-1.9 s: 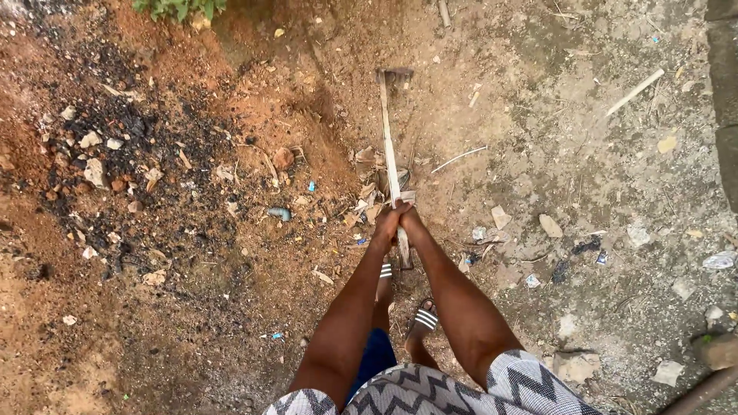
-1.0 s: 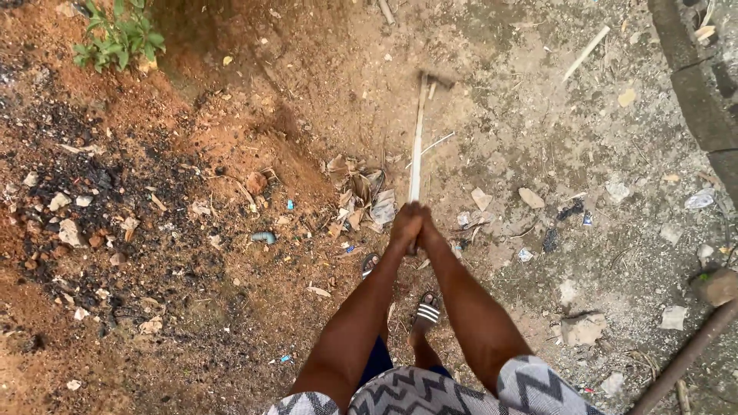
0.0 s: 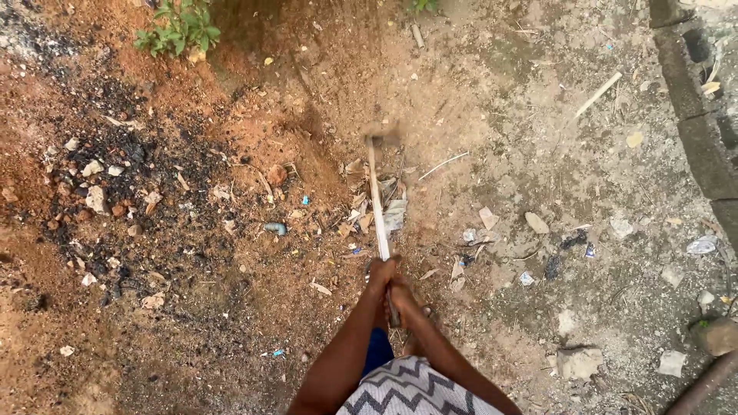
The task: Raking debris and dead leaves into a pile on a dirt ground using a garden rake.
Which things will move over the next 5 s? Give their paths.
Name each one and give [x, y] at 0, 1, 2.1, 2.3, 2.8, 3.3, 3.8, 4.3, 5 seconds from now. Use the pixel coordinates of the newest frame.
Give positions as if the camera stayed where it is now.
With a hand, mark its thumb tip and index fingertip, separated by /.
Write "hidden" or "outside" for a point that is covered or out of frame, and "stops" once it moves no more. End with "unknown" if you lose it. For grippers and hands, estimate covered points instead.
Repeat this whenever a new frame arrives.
wooden-handled garden rake: [379, 225] [357, 247] [332, 268] [327, 234] [323, 287] [332, 281] [314, 233] [345, 270] [368, 279]
pile of dead leaves and litter: [375, 204] [354, 186] [337, 219] [337, 231] [319, 234] [328, 239] [328, 239] [328, 239] [339, 237]
left hand: [399, 257]/[395, 265] [380, 269]/[370, 271] [347, 294]/[352, 296] [345, 281]/[351, 282] [348, 312]/[347, 310] [364, 319]/[358, 309] [345, 272]/[335, 261] [377, 313]/[364, 302] [388, 322]/[379, 308]
right hand: [390, 282]/[384, 296] [373, 302]/[370, 322] [351, 329]/[349, 352] [348, 285]/[345, 298] [353, 345]/[353, 366] [364, 336]/[365, 349] [344, 289]/[347, 301] [380, 331]/[382, 343] [388, 339]/[387, 349]

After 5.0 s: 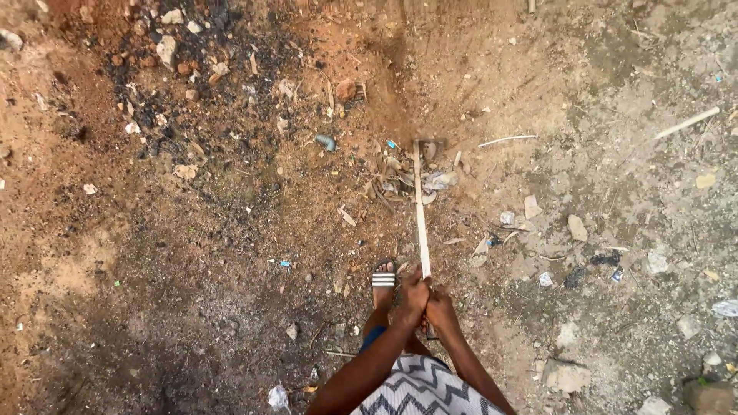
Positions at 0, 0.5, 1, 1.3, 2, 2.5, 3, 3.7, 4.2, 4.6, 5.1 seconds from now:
wooden-handled garden rake: [422, 232] [387, 187] [407, 266] [408, 260] [377, 287] [358, 267] [438, 236] [386, 249] [405, 207] [466, 222] [484, 213]
pile of dead leaves and litter: [412, 182] [411, 174] [410, 199] [423, 223] [409, 255] [411, 258] [411, 258] [407, 203] [402, 156] stops
left hand: [429, 279]/[422, 262] [401, 233]/[389, 212] [424, 296]/[420, 302] [421, 294]/[422, 292] [389, 306]/[393, 309] [389, 315]/[390, 311] [453, 298]/[437, 264] [381, 291]/[375, 268] [417, 254]/[405, 243] [466, 280]/[462, 254] [466, 256]/[459, 257]
right hand: [425, 294]/[421, 302] [402, 246]/[396, 256] [420, 325]/[417, 341] [425, 317]/[420, 330] [396, 348]/[394, 367] [384, 327]/[382, 323] [442, 295]/[436, 303] [371, 296]/[365, 306] [401, 260]/[394, 270] [442, 274]/[433, 285] [453, 253]/[443, 256]

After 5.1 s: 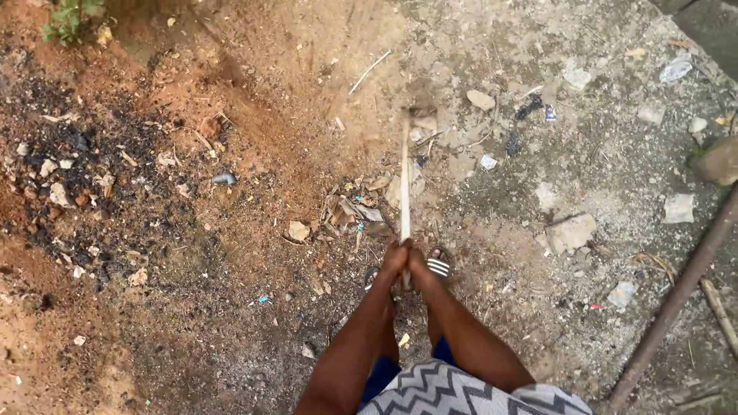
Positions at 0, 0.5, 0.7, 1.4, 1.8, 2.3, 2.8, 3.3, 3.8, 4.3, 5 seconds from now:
wooden-handled garden rake: [405, 196] [424, 213] [422, 212] [476, 170] [561, 110] [502, 160] [478, 183] [404, 231] [458, 239] [381, 248] [463, 245]
pile of dead leaves and litter: [355, 210] [355, 210] [355, 210] [355, 210] [355, 210] [355, 210] [355, 210] [355, 210] [355, 210] [350, 219] [338, 167]
left hand: [410, 241]/[409, 245] [428, 257]/[420, 258] [423, 256]/[421, 265] [479, 217]/[466, 222] [544, 170]/[524, 165] [483, 202]/[469, 217] [467, 219]/[460, 233] [405, 267]/[395, 273] [438, 273]/[435, 275] [392, 267]/[383, 277] [443, 277]/[430, 281]
right hand: [404, 245]/[397, 252] [419, 261]/[410, 270] [415, 265]/[403, 275] [450, 221]/[440, 231] [533, 161]/[515, 175] [485, 203]/[466, 210] [452, 228]/[439, 235] [386, 274]/[374, 288] [437, 264]/[422, 270] [374, 283]/[368, 295] [440, 270]/[423, 274]

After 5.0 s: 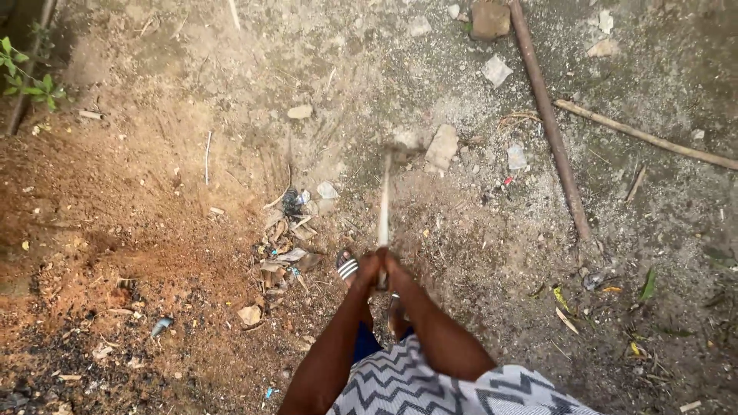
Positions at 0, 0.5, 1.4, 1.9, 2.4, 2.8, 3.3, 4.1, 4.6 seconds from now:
wooden-handled garden rake: [384, 214] [339, 184] [422, 47] outside [430, 11] [424, 10] [392, 26] [418, 27] [423, 55]
left hand: [385, 248]/[384, 260] [356, 204]/[357, 218] [423, 79]/[424, 87] outside/[457, 9] [427, 44]/[416, 61] [428, 45]/[426, 55] [402, 71]/[403, 84] [423, 65]/[414, 82] [428, 80]/[424, 89]
right hand: [384, 247]/[378, 261] [348, 218]/[348, 234] [411, 114]/[406, 117] [458, 6]/[447, 25] [409, 48]/[404, 57] [414, 63]/[406, 74] [395, 64]/[388, 84] [426, 48]/[421, 66] [422, 94]/[417, 109]

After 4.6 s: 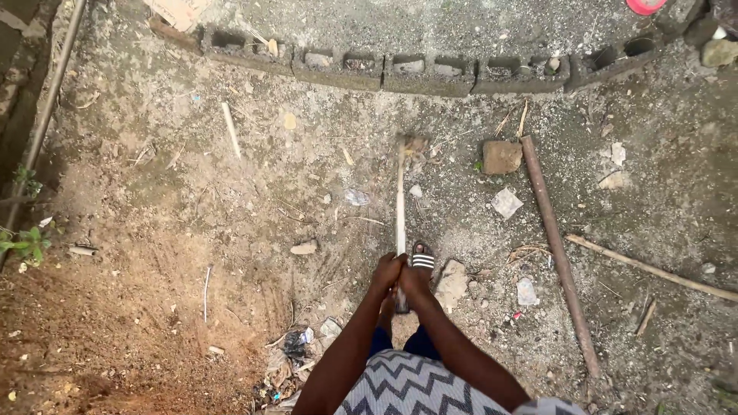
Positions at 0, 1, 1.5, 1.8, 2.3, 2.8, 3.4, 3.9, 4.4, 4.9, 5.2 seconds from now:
wooden-handled garden rake: [400, 221] [356, 202] [346, 300] [368, 280] [379, 276] [341, 275] [312, 354] [364, 304] [347, 333] [313, 348] [331, 317]
pile of dead leaves and litter: [288, 367] [288, 367] [288, 367] [288, 367] [288, 367] [288, 367] [288, 367] [288, 367] [288, 367] [275, 361] [258, 382]
left hand: [405, 255]/[403, 258] [360, 264]/[368, 268] [364, 329]/[372, 336] [385, 324]/[387, 333] [380, 325]/[374, 337] [354, 327]/[359, 328] [326, 404]/[332, 400] [378, 348]/[377, 343] [351, 369]/[357, 374] [333, 394]/[334, 389] [358, 350]/[356, 348]
right hand: [401, 258]/[397, 273] [368, 235]/[365, 251] [356, 345]/[354, 363] [384, 334]/[382, 355] [391, 323]/[381, 332] [361, 324]/[352, 333] [340, 375]/[336, 386] [390, 337]/[387, 349] [348, 367]/[348, 375] [336, 409]/outside [346, 389]/[342, 397]

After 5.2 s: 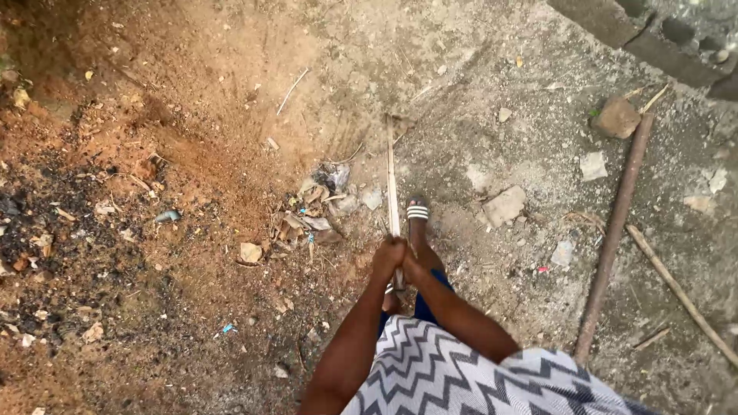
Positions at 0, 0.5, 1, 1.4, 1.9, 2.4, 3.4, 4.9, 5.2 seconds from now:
wooden-handled garden rake: [393, 201] [393, 187] [326, 226] [372, 160] [357, 185] [353, 59] outside [334, 152] [337, 147]
left hand: [403, 241]/[396, 240] [396, 234]/[386, 229] [325, 270]/[326, 273] [373, 200]/[369, 197] [354, 226]/[351, 226] [355, 91]/[352, 94] [344, 33]/[340, 40] [351, 194]/[354, 201] [358, 188]/[359, 189]
right hand: [380, 263]/[371, 268] [398, 239]/[389, 243] [325, 272]/[315, 286] [372, 209]/[365, 217] [352, 234]/[344, 238] [358, 112]/[352, 122] [338, 36]/[337, 53] [347, 200]/[341, 214] [354, 193]/[351, 206]

